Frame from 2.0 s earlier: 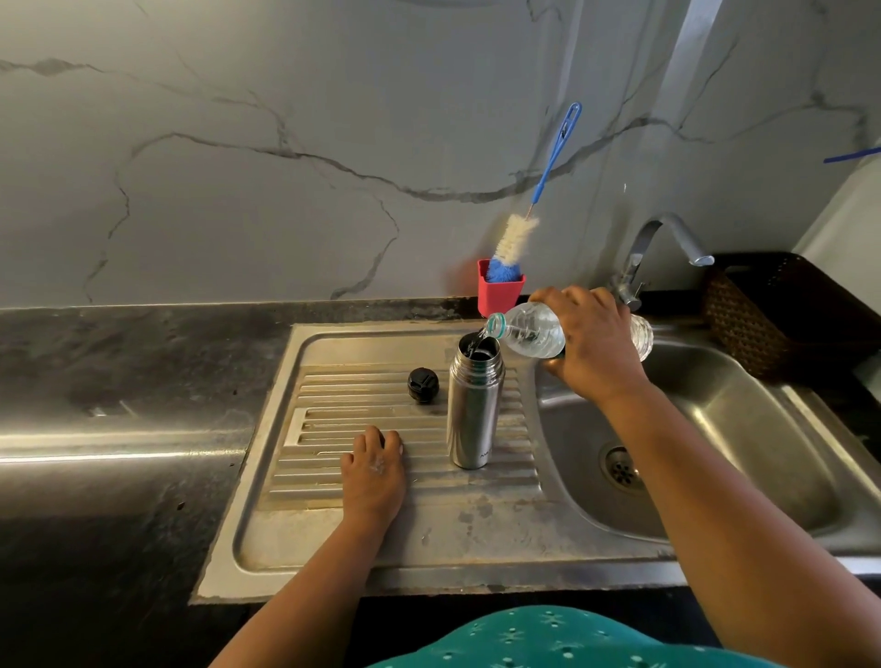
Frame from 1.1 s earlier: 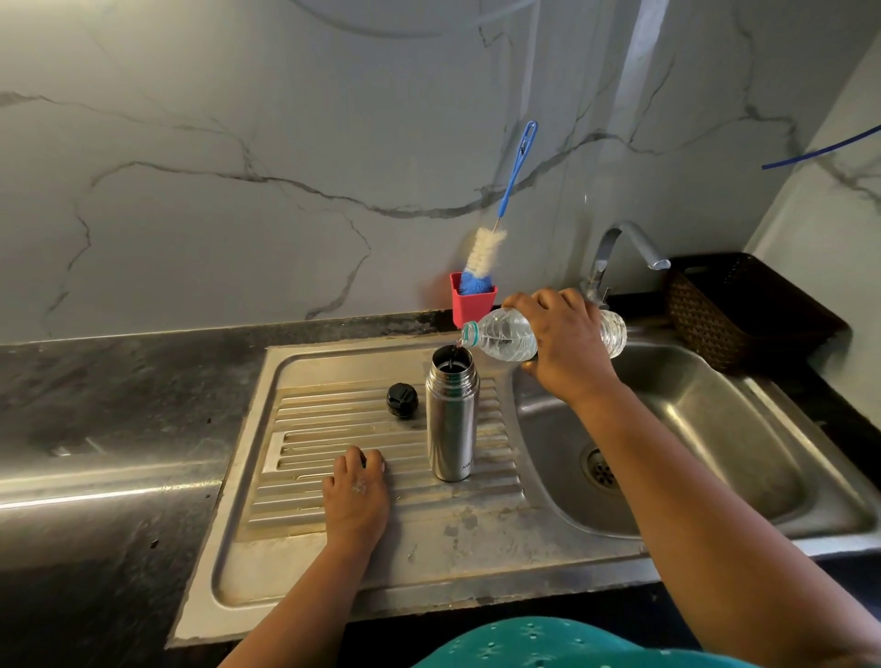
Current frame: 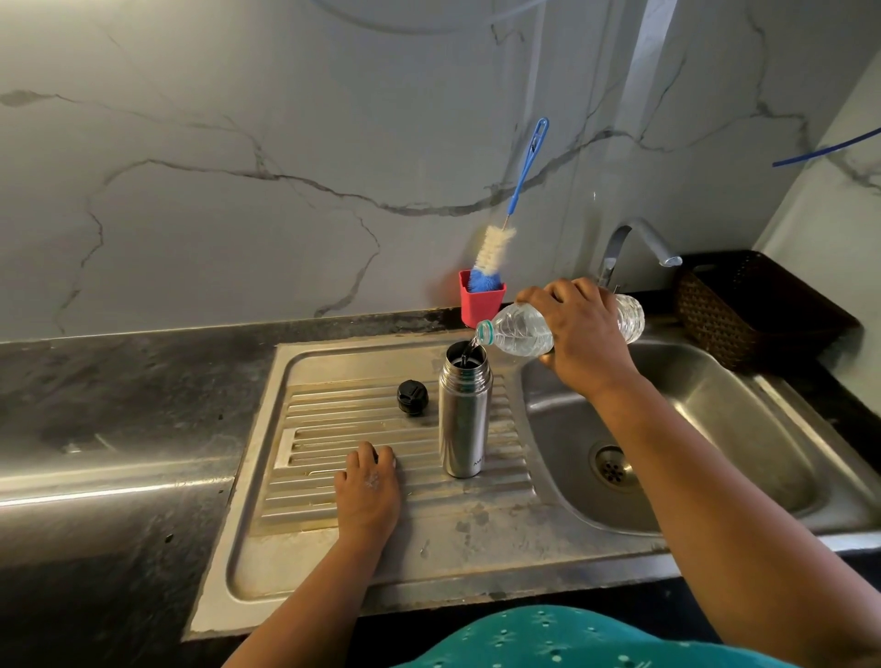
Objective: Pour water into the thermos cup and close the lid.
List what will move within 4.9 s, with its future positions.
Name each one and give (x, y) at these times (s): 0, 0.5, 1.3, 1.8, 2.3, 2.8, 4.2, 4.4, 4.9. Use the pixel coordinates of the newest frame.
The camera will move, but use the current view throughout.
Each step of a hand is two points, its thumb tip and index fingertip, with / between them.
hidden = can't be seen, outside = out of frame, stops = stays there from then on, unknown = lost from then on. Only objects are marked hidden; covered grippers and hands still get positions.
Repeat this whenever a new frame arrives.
clear plastic water bottle: (562, 325) (566, 322) (568, 317) (567, 314) (569, 313) (569, 311) (567, 306) (567, 305) (563, 297)
right hand: (541, 353)/(526, 295) (549, 348)/(530, 294) (552, 343)/(531, 290) (560, 340)/(531, 289) (563, 336)/(532, 288) (561, 336)/(531, 288) (562, 327)/(524, 288) (561, 325)/(523, 286) (559, 320)/(518, 282)

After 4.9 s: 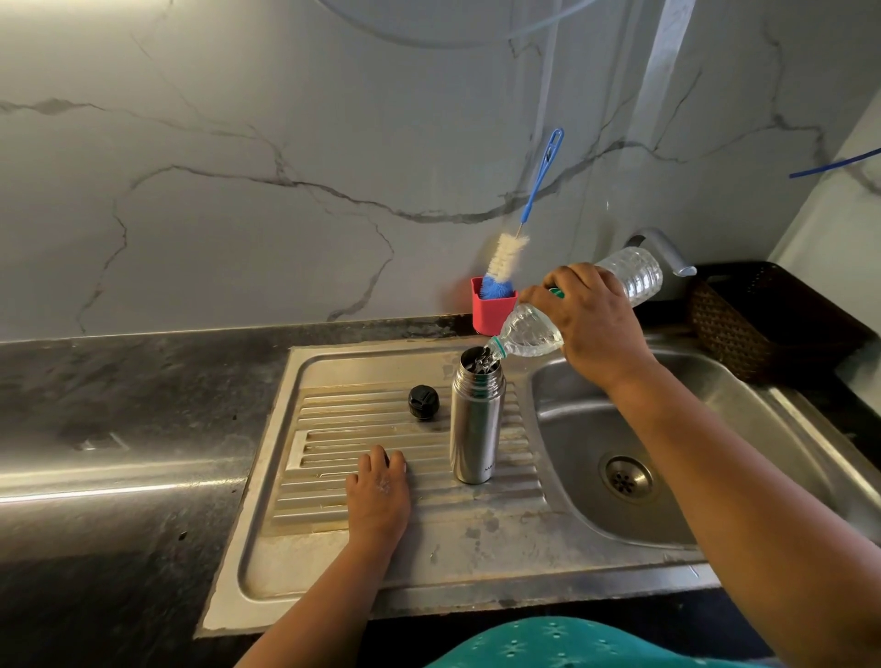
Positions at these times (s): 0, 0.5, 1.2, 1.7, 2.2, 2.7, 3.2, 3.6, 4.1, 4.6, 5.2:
clear plastic water bottle: (577, 304) (577, 297) (566, 280) (549, 268) (535, 268) (560, 301) (460, 485) (434, 462) (407, 467) (361, 460) (322, 348)
teal bottle cap: hidden hidden hidden hidden hidden hidden (380, 391) (376, 409) (352, 405) (330, 351) (312, 305)
left hand: (401, 468)/(399, 461) (400, 469)/(398, 467) (400, 470)/(398, 465) (400, 478)/(398, 473) (402, 491)/(402, 479) (414, 429)/(429, 439) (379, 388)/(392, 383) (381, 403)/(382, 399) (364, 374)/(384, 384) (331, 372)/(338, 367) (313, 346)/(296, 335)
right hand: (572, 327)/(532, 289) (564, 321)/(532, 286) (545, 303)/(528, 273) (527, 293)/(504, 277) (517, 308)/(486, 287) (549, 335)/(521, 283) (422, 492)/(443, 430) (407, 483)/(429, 409) (374, 481)/(401, 407) (333, 459)/(350, 422) (312, 358)/(332, 326)

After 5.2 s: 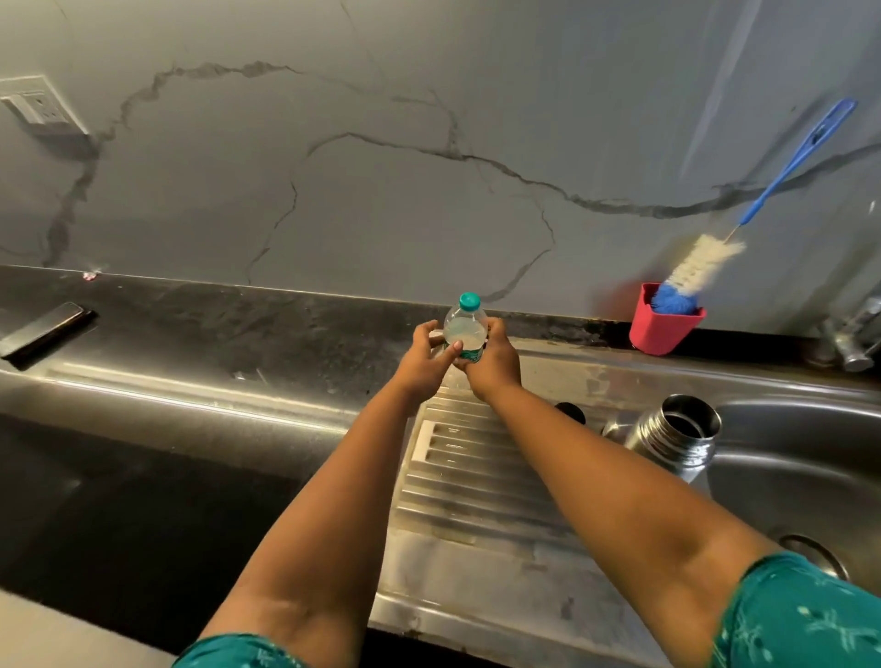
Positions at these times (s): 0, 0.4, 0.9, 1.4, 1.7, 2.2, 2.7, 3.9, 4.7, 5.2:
clear plastic water bottle: (467, 344) (459, 328) stops
teal bottle cap: (469, 300) (456, 278) (448, 284) stops
black thermos stopper: (570, 415) (570, 415) (570, 415) (578, 413) (607, 401) (720, 355) (695, 407) (682, 421) (683, 414) (677, 414)
left hand: (461, 343)/(442, 325) (458, 326)/(443, 314) (463, 340)/(415, 313) (513, 433)/(493, 405) (516, 439)/(502, 412) (654, 512)/(619, 415) (670, 503)/(638, 427) stops
right hand: (456, 354)/(480, 322) (458, 342)/(476, 312) (473, 362)/(489, 324) (548, 428)/(556, 396) (535, 430)/(542, 398) (730, 393)/(725, 323) (711, 448)/(663, 383) (666, 424)/(674, 394) (707, 446)/(644, 403) (697, 454)/(637, 396)

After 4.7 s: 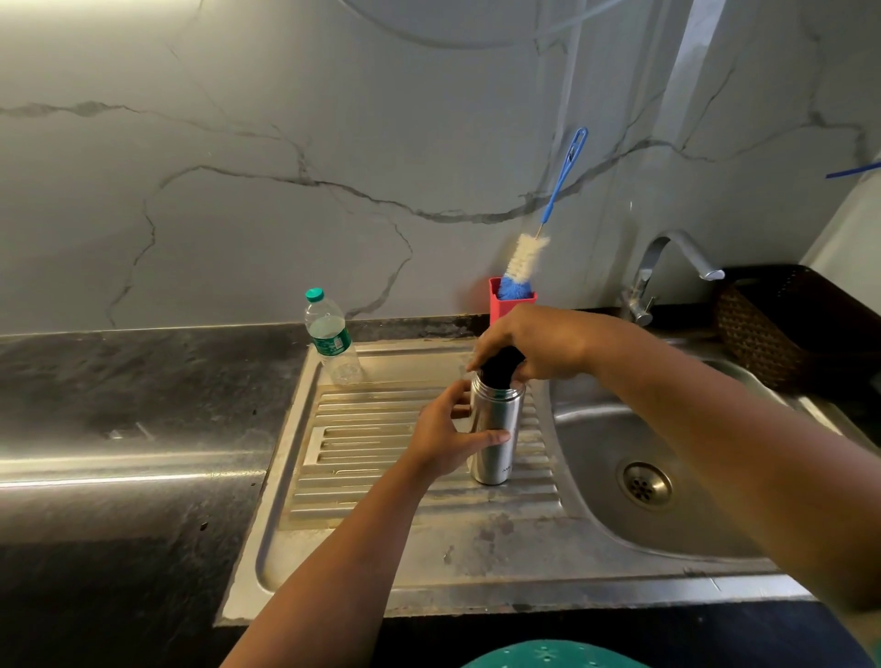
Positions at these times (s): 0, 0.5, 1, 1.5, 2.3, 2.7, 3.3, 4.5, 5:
steel thermos cup lid: hidden hidden hidden hidden hidden hidden (524, 332) (497, 375) (501, 374)
left hand: (509, 436)/(482, 387) (506, 434)/(481, 385) (505, 433)/(482, 387) (503, 434)/(479, 386) (490, 445)/(460, 396) (491, 444)/(476, 401) (509, 433)/(472, 373) (510, 421)/(486, 368) (511, 421)/(492, 375)
right hand: (509, 382)/(466, 359) (505, 390)/(462, 356) (487, 385)/(463, 350) (503, 386)/(468, 352) (513, 411)/(502, 366) (487, 419)/(483, 403) (532, 362)/(492, 305) (464, 355)/(503, 334) (487, 368)/(487, 338)

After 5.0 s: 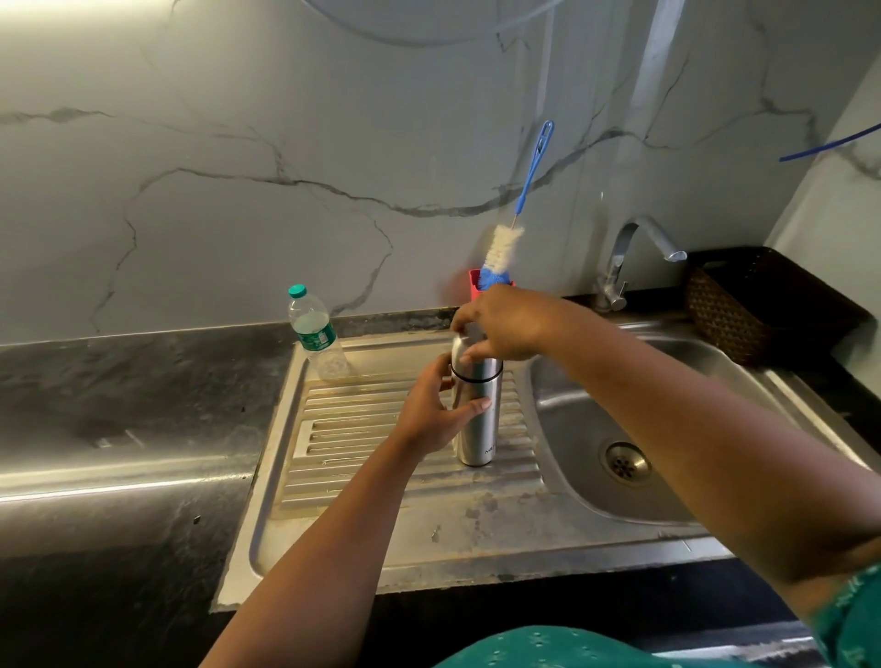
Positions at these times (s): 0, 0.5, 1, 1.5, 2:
right hand: (462, 349)/(462, 322) (475, 371)/(440, 334) (456, 376)/(446, 331) (447, 366)/(449, 333) (474, 381)/(452, 307)

